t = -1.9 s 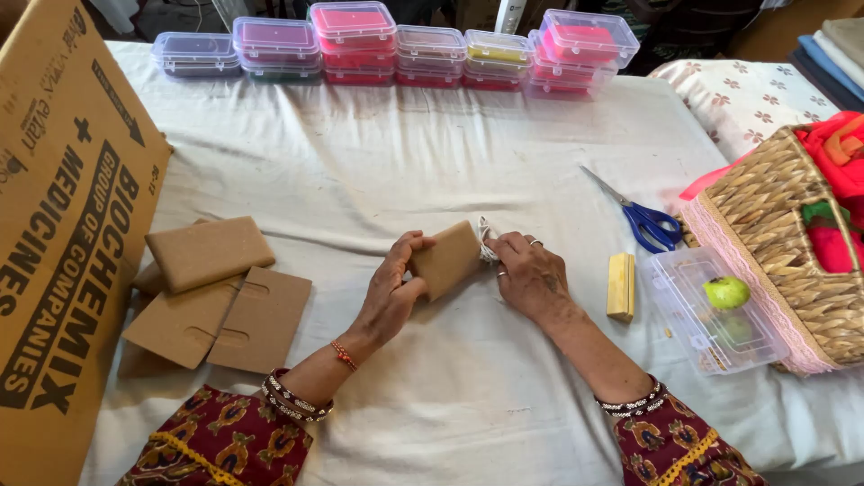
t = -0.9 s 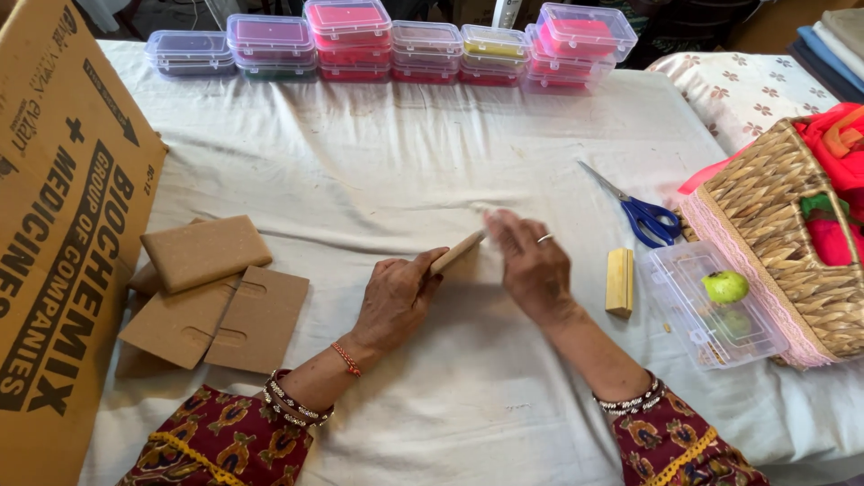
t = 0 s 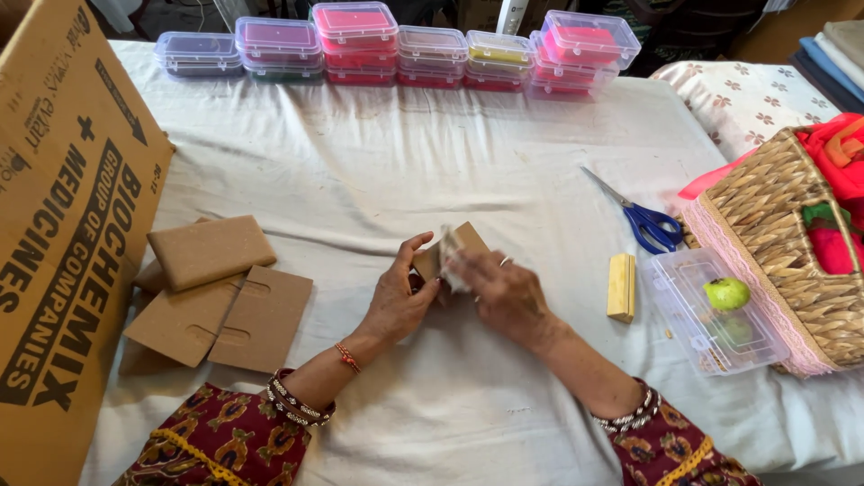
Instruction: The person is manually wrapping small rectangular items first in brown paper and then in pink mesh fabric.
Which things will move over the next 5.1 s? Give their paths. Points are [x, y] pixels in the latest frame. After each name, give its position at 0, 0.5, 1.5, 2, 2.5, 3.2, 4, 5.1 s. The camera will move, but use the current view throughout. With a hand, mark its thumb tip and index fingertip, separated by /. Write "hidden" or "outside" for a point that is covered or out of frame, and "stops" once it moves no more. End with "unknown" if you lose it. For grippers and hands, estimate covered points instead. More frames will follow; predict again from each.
small brown rectangular board: [447, 255] [460, 265] [464, 251] [390, 233] [345, 245] [358, 234] stops
brown rectangular board with slots: [212, 252] [212, 252] [212, 252] [212, 252] [212, 252] [209, 261] [424, 278] [440, 268]
small white cloth: [452, 259] [487, 240] [444, 260] [497, 237] [484, 233] stops
left hand: [438, 280]/[430, 235] [433, 300]/[453, 269] [445, 287]/[443, 267] [392, 242]/[381, 222] [383, 246]/[367, 211] [271, 252]/[239, 231] [395, 243]/[393, 217] [449, 313]/[445, 251]
right hand: [487, 277]/[451, 259] [508, 263]/[491, 239] [464, 274]/[442, 253] [518, 252]/[501, 221] [495, 262]/[487, 235] [490, 264]/[487, 236] [489, 265]/[487, 236] [499, 266]/[483, 241]

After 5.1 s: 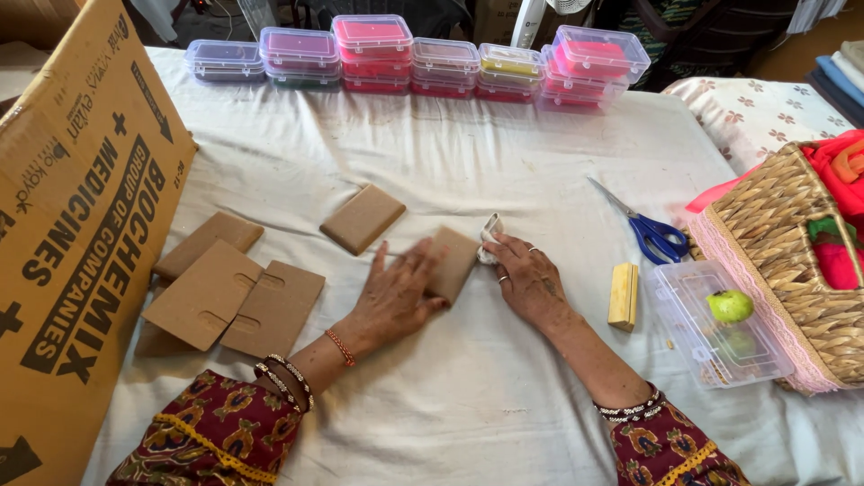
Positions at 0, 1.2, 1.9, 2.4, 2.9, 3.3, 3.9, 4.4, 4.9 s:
brown rectangular board with slots: [444, 266] [469, 262] [460, 264] [446, 265] [451, 265] [457, 274] [457, 260] [458, 259] [454, 267]
small white cloth: [490, 240] [442, 263] [495, 238] [469, 248] [466, 248] [493, 242] [440, 267] stops
left hand: [452, 312]/[450, 252] [446, 290]/[444, 270] [448, 286]/[450, 262] [434, 270]/[428, 236] [436, 273]/[434, 239] [427, 297]/[442, 250] [426, 282]/[428, 267] [431, 282]/[431, 272] [433, 271]/[427, 233]
right hand: [503, 269]/[488, 245] [468, 284]/[436, 271] [517, 244]/[492, 220] [497, 267]/[467, 247] [490, 275]/[463, 246] [516, 273]/[491, 241] [471, 278]/[442, 264] [474, 280]/[443, 265] [476, 292]/[448, 273]

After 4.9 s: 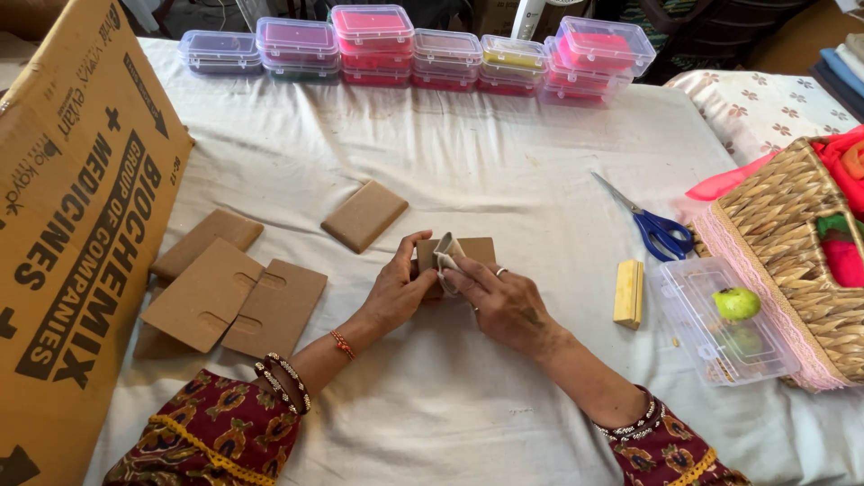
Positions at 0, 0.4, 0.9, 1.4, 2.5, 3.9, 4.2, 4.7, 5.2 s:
small white cloth: [448, 262] [475, 237] [484, 235] [494, 237] [510, 219] [490, 244] [456, 255] [487, 243] [441, 268]
left hand: [434, 269]/[428, 229] [428, 262]/[418, 239] [429, 269]/[414, 226] [461, 298]/[440, 225] [445, 286]/[452, 256] [447, 291]/[443, 242] [436, 276]/[428, 228] [440, 294]/[446, 253] [432, 286]/[436, 262]
right hand: [478, 289]/[450, 271] [489, 256]/[478, 244] [498, 249]/[484, 239] [518, 260]/[497, 240] [524, 241]/[510, 215] [513, 256]/[490, 234] [474, 274]/[458, 264] [508, 264]/[491, 243] [463, 283]/[446, 271]

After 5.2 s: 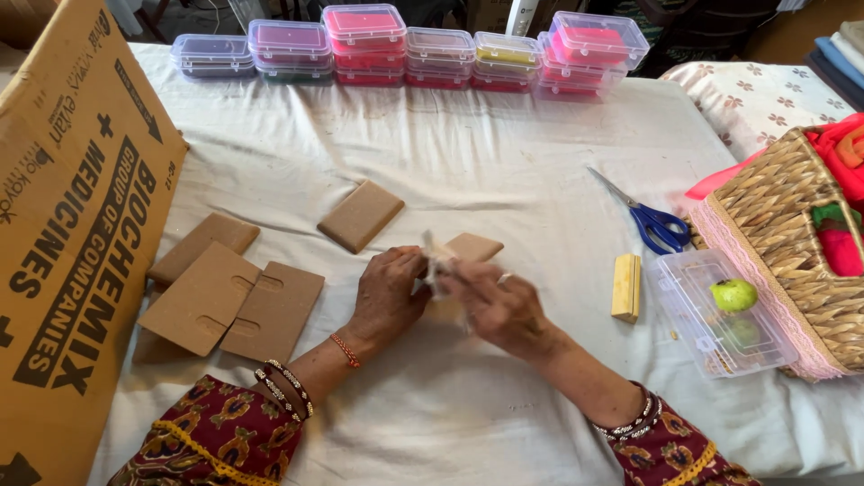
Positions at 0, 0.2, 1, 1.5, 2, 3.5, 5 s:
small white cloth: [437, 266] [471, 237] [479, 239] [490, 238] [499, 236] [493, 249] [451, 260]
right hand: [460, 280]/[443, 269] [489, 248]/[469, 235] [492, 253]/[482, 234] [501, 249]/[493, 225] [518, 240]/[505, 218] [507, 255]/[495, 238] [474, 271]/[454, 251]

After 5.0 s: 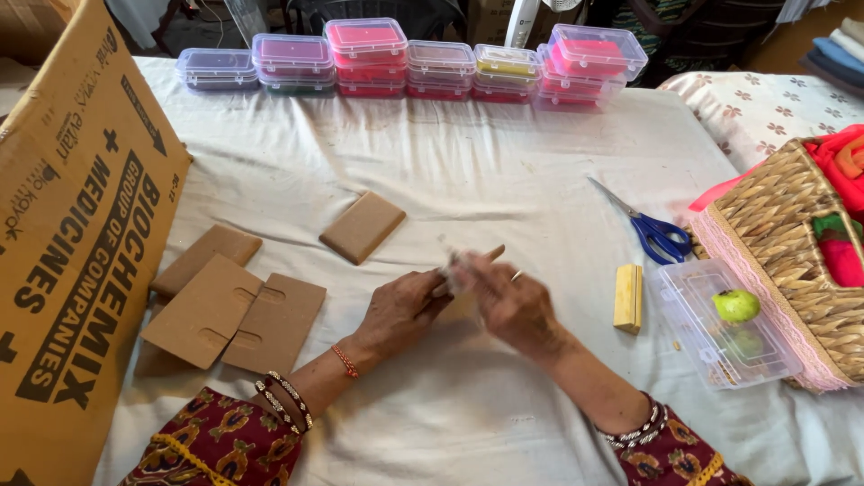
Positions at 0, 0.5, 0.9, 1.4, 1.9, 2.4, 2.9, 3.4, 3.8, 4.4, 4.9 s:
small white cloth: [455, 270] [456, 274] [457, 275] [465, 269] [489, 254] [502, 257] [524, 287] [520, 244] [495, 242] [500, 239] [489, 235]
left hand: [444, 300]/[443, 284] [447, 298]/[446, 279] [448, 294]/[451, 269] [445, 290]/[445, 263] [451, 295]/[450, 268] [442, 285]/[442, 261] [450, 318]/[443, 246] [443, 287]/[437, 278] [446, 300]/[436, 277] [445, 298]/[444, 275] [445, 298]/[445, 276]
right hand: [477, 281]/[457, 261] [476, 281]/[456, 264] [471, 287]/[454, 273] [480, 275]/[469, 261] [499, 261]/[492, 246] [515, 256]/[507, 232] [511, 242]/[498, 249] [530, 238]/[529, 224] [497, 255]/[500, 232] [516, 251]/[503, 230] [511, 248]/[495, 233]

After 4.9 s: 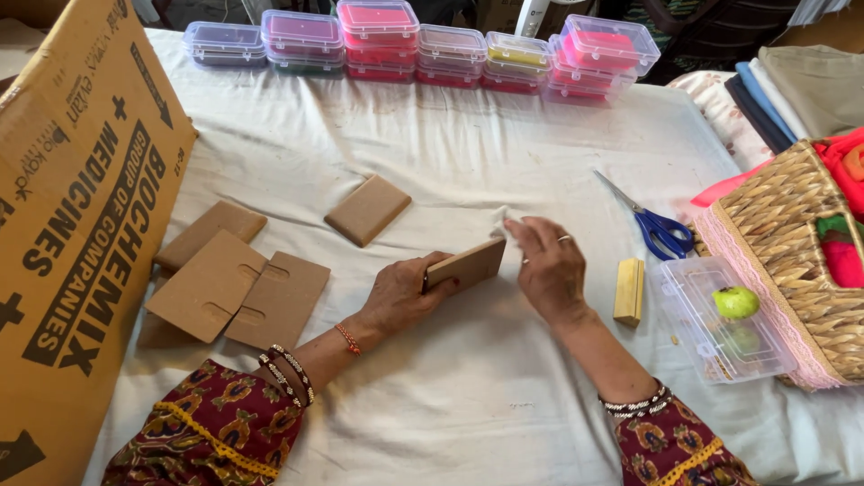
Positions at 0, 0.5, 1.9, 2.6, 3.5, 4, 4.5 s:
small white cloth: [502, 224] [513, 226] [451, 262] [495, 245] [449, 263] [472, 259] [476, 253]
left hand: [456, 283]/[456, 262] [456, 280]/[455, 256] [458, 291]/[446, 231] stops
right hand: [523, 238]/[509, 222] [530, 238]/[517, 219] [482, 286]/[450, 266] [509, 257]/[491, 229] [481, 280]/[445, 264] [485, 286]/[464, 267] [484, 275]/[469, 255]

